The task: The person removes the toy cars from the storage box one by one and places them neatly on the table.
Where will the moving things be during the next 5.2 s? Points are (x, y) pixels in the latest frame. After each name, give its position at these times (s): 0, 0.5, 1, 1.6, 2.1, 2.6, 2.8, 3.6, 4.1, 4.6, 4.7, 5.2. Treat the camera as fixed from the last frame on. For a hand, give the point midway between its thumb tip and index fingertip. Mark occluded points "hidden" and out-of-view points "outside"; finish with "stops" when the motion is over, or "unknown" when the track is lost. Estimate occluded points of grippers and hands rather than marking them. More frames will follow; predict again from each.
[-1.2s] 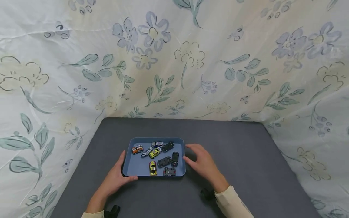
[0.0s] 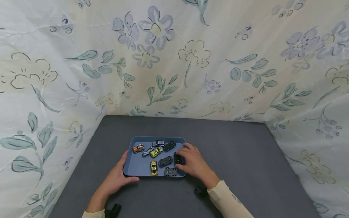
purple and green toy car: (177, 159) (176, 156) (181, 153) (194, 150) (193, 150) (193, 151) stops
right hand: (176, 161) (178, 156) (185, 151) (199, 146) (199, 147) (199, 150) (200, 150) (200, 150) (193, 147) (176, 157) (174, 158) (169, 160)

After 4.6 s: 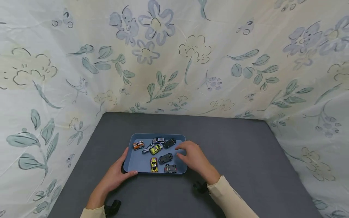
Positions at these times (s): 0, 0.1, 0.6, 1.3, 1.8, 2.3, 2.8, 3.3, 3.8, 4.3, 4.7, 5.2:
purple and white toy car: (165, 159) (165, 159) (165, 159) (169, 156) (173, 151) (186, 145) (192, 146) (195, 151) (194, 154) stops
right hand: (177, 153) (174, 155) (169, 158) (170, 156) (171, 151) (181, 145) (195, 145) (201, 151) (200, 155) stops

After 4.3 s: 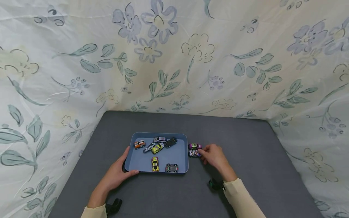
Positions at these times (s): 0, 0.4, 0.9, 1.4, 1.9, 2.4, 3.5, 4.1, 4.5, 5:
red toy car: (172, 168) (172, 168) (172, 168) (172, 168) (172, 168) (171, 168) (170, 167) (171, 165) (172, 161) (174, 159)
right hand: (201, 154) (201, 155) (202, 155) (202, 152) (189, 154) (176, 168) (173, 169) (173, 165) (174, 159) (173, 161)

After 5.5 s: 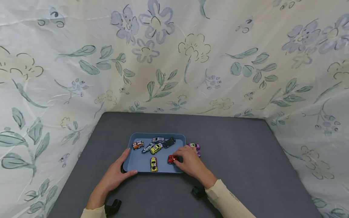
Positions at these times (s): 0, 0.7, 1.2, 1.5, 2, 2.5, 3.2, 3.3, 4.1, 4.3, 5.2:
red toy car: (173, 159) (176, 157) (184, 155) (189, 154) (194, 157) (194, 163) stops
right hand: (174, 160) (177, 158) (185, 157) (190, 156) (196, 159) (195, 163) (195, 166) (195, 166) (194, 160) (191, 154) (169, 153)

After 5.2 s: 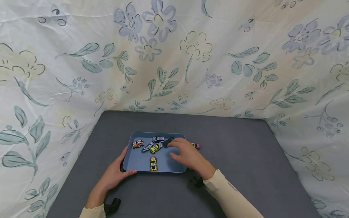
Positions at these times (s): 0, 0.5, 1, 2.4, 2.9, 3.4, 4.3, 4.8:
yellow toy car with black windows: (153, 163) (153, 163) (153, 163) (157, 162) (163, 156) (172, 153) (184, 146) (194, 142)
right hand: (170, 152) (160, 155) (154, 161) (158, 163) (165, 158) (174, 156) (186, 147) (196, 144)

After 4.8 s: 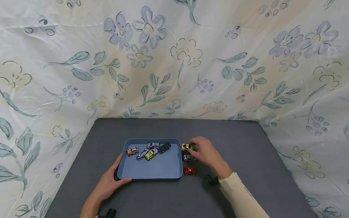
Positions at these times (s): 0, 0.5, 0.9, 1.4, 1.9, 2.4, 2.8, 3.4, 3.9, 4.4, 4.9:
yellow toy car with black windows: (188, 147) (192, 145) (195, 145) (200, 145) (202, 147) (203, 148) (203, 149) (204, 150) (204, 150) (202, 150) hidden
right hand: (189, 149) (194, 148) (197, 147) (202, 146) (204, 148) (205, 149) (206, 151) (206, 151) (206, 150) (198, 145) (183, 144)

